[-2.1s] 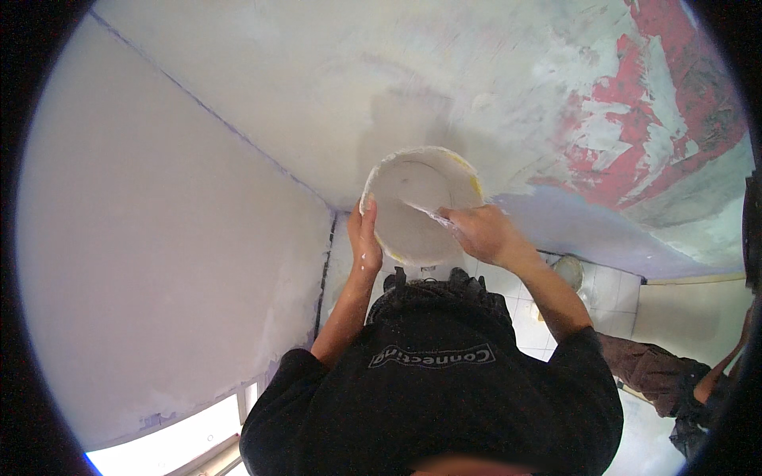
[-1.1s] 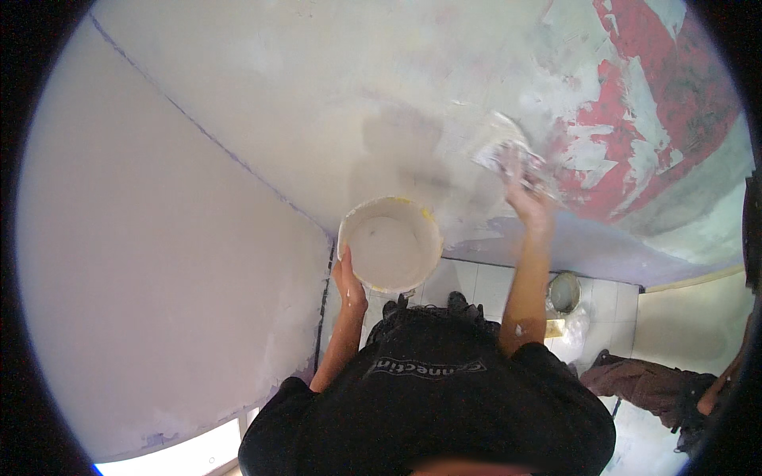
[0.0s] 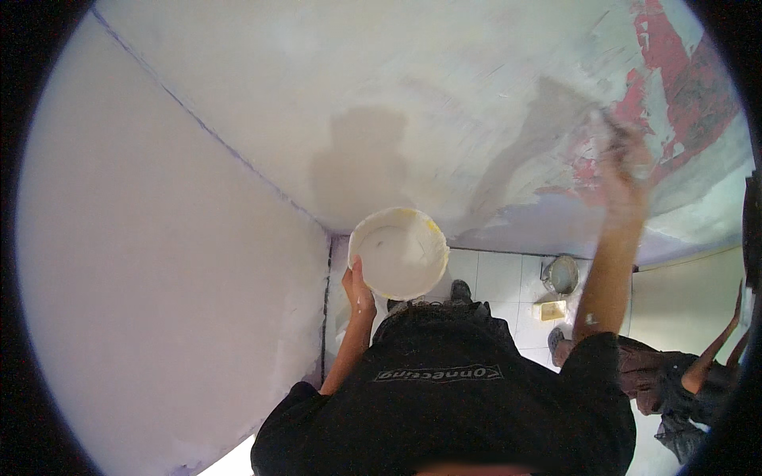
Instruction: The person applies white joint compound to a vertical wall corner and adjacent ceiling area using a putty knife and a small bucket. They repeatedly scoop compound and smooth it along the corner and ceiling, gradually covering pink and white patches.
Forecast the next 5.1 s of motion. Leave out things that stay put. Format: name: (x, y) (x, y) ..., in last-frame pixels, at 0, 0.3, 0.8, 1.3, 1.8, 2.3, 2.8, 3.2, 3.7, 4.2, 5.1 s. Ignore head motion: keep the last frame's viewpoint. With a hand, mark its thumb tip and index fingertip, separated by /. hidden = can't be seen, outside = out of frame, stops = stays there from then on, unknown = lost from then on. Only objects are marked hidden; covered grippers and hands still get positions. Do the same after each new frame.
small white compound bucket: (398, 253) (378, 253) (345, 252) (316, 256) (315, 248) (355, 243) (443, 236) (489, 223) (465, 218) (445, 225) (374, 241)
compound-covered red putty knife: (607, 129) (566, 160) (494, 97) (378, 195) (423, 17) (349, 242) (457, 265) (494, 232) (505, 212) (565, 118) (481, 40)
left hand: (356, 257)/(365, 256) (335, 255)/(347, 255) (307, 252)/(320, 252) (279, 256)/(294, 254) (277, 248)/(292, 247) (312, 243)/(323, 239) (396, 239)/(400, 230) (456, 226)/(451, 220) (432, 225)/(427, 220) (405, 235)/(406, 235) (332, 246)/(345, 248)
right hand: (602, 140)/(608, 132) (550, 198)/(551, 189) (488, 107)/(497, 94) (379, 195)/(392, 190) (412, 71)/(439, 38) (381, 268)/(368, 247) (484, 274)/(464, 267) (511, 242)/(504, 234) (525, 205)/(514, 202) (589, 139)/(570, 123) (500, 60)/(500, 53)

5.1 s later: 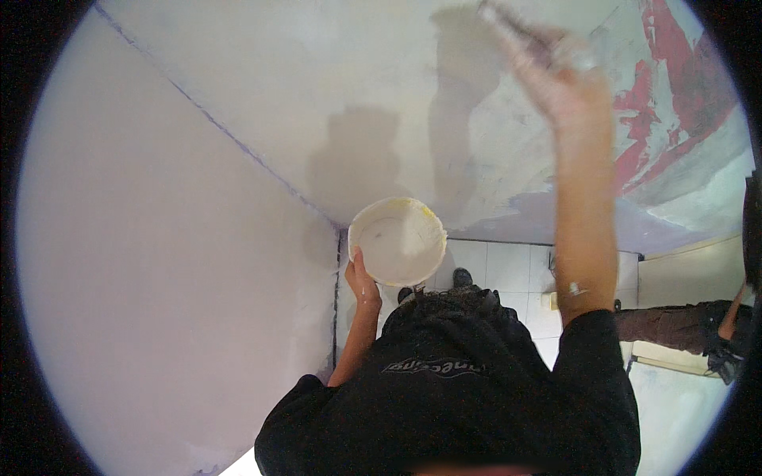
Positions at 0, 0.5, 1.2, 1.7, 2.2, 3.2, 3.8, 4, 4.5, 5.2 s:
small white compound bucket: (398, 242) (371, 249) (512, 191) (580, 212) (594, 218) (562, 214) (566, 207) (540, 205) (565, 219) (573, 212)
compound-covered red putty knife: (514, 30) (676, 112) (691, 50) hidden (708, 82) hidden (684, 85) (642, 162) (573, 255) (588, 214)
left hand: (354, 249)/(366, 250) (330, 257)/(341, 254) (473, 193)/(471, 200) (557, 215)/(545, 218) (574, 223)/(558, 224) (531, 222)/(520, 224) (540, 215)/(525, 215) (512, 218)/(495, 212) (534, 224)/(518, 213) (554, 215)/(529, 201)
right hand: (536, 52)/(532, 44) (675, 143)/(669, 133) (690, 73)/(691, 53) unknown

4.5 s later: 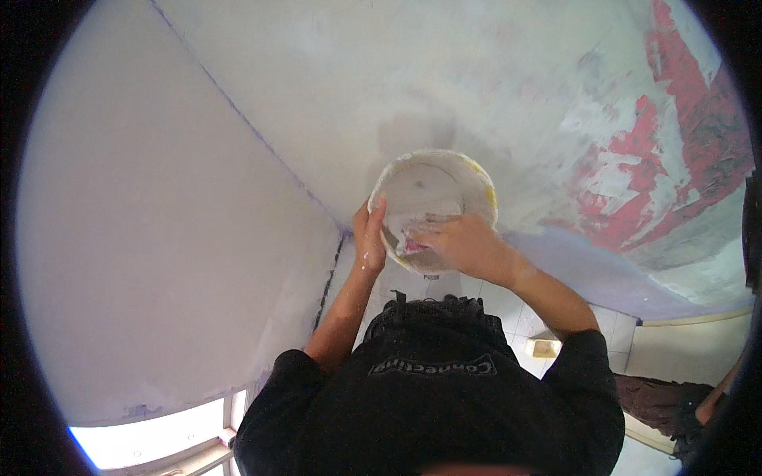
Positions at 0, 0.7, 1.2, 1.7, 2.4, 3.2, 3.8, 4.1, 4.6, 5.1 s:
small white compound bucket: (432, 209) (442, 204) (409, 190) (399, 204) (438, 182) (474, 192) (472, 193) (492, 180) (526, 207) (523, 192)
compound-covered red putty knife: (417, 238) (459, 208) (456, 186) (632, 66) hidden hidden hidden hidden hidden hidden
left hand: (378, 201)/(388, 197) (399, 196)/(399, 188) (363, 185)/(371, 185) (345, 192)/(362, 197) (383, 165)/(396, 174) (423, 174)/(431, 182) (417, 172)/(424, 184) (441, 158)/(444, 171) (475, 188)/(477, 196) (473, 172)/(472, 181)
right hand: (430, 244)/(414, 231) (466, 225)/(465, 216) (480, 185)/(468, 179) (647, 111)/(656, 99) unknown

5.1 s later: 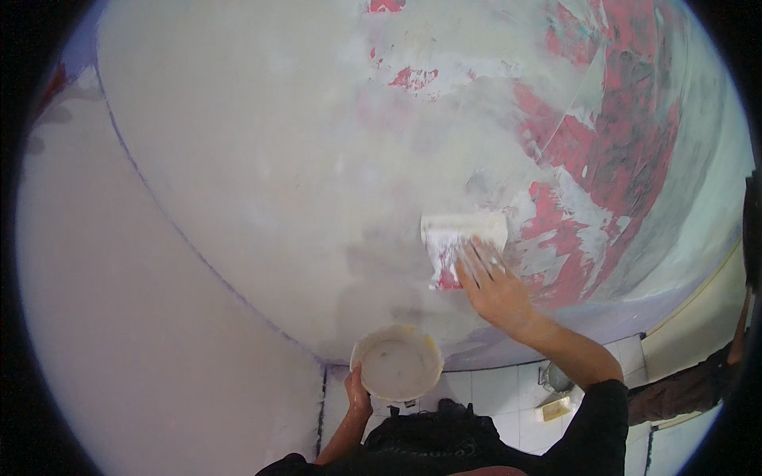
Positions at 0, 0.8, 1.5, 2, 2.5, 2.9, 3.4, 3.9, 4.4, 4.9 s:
small white compound bucket: (396, 363) (379, 361) (367, 356) (343, 366) (334, 367) (329, 369) (321, 354) (308, 372) (309, 360) (304, 362)
compound-covered red putty knife: (462, 244) (433, 284) (359, 360) (330, 370) (337, 366) (330, 370) (346, 336) (256, 200) (301, 214) (246, 150)
left hand: (357, 364)/(367, 361) (342, 364)/(353, 360) (329, 361)/(334, 356) (309, 373)/(315, 363) (305, 373)/(309, 364) (309, 373)/(305, 364) (290, 358)/(300, 355) (270, 371)/(285, 369) (274, 359)/(289, 358) (269, 360)/(285, 360)
right hand: (478, 273)/(464, 246) (450, 306)/(441, 284) (382, 372)/(371, 360) (349, 380)/(339, 372) (351, 377)/(344, 367) (338, 381)/(337, 373) (355, 351)/(355, 339) (272, 250)/(267, 225) (333, 238)/(308, 211) (275, 188)/(235, 151)

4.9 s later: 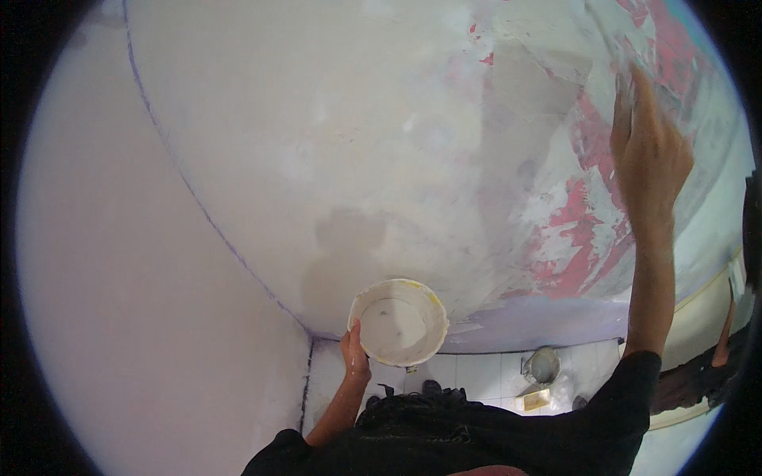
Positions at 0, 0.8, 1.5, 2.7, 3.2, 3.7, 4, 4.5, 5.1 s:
small white compound bucket: (398, 321) (381, 319) (396, 316) (385, 322) (364, 320) (380, 346) (384, 354) (393, 375) (390, 387)
compound-covered red putty knife: (629, 65) (443, 207) (403, 62) hidden (438, 108) (465, 128) (437, 171) (601, 184) (679, 214)
left hand: (356, 322)/(366, 322) (338, 320)/(349, 321) (352, 319)/(363, 320) (341, 324)/(353, 326) (321, 324)/(336, 324) (336, 349)/(349, 347) (339, 358)/(352, 353) (353, 382)/(362, 375) (348, 401)/(353, 386)
right hand: (619, 98)/(617, 58) (459, 241)/(447, 210) (426, 104)/(405, 69) outside (489, 150)/(476, 105) (451, 177)/(459, 142) (460, 233)/(461, 194) (574, 212)/(586, 194) (669, 227)/(676, 216)

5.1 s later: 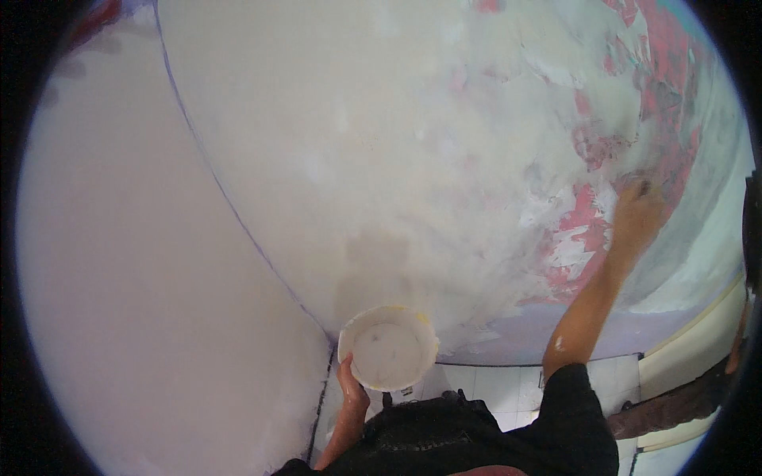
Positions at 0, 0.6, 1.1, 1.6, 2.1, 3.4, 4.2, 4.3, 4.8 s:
small white compound bucket: (388, 347) (396, 302) (425, 291) (433, 293) (433, 287) (426, 302) (376, 308) (372, 305) (382, 290)
compound-covered red putty knife: (639, 167) (477, 153) (557, 177) (554, 203) (621, 134) (501, 112) (390, 152) (373, 237) (379, 270)
left hand: (347, 354)/(355, 347) (361, 311)/(364, 306) (394, 296)/(397, 293) (401, 297)/(405, 294) (402, 291)/(403, 288) (386, 306)/(392, 303) (332, 317)/(345, 313) (326, 320)/(338, 316) (342, 290)/(351, 286)
right hand: (630, 179)/(639, 170) (496, 196)/(496, 167) (540, 201)/(553, 181) (570, 223)/(568, 215) (620, 157)/(626, 154) (535, 139)/(528, 107) (426, 189)/(411, 172) (407, 256)/(393, 242) (402, 286)/(390, 272)

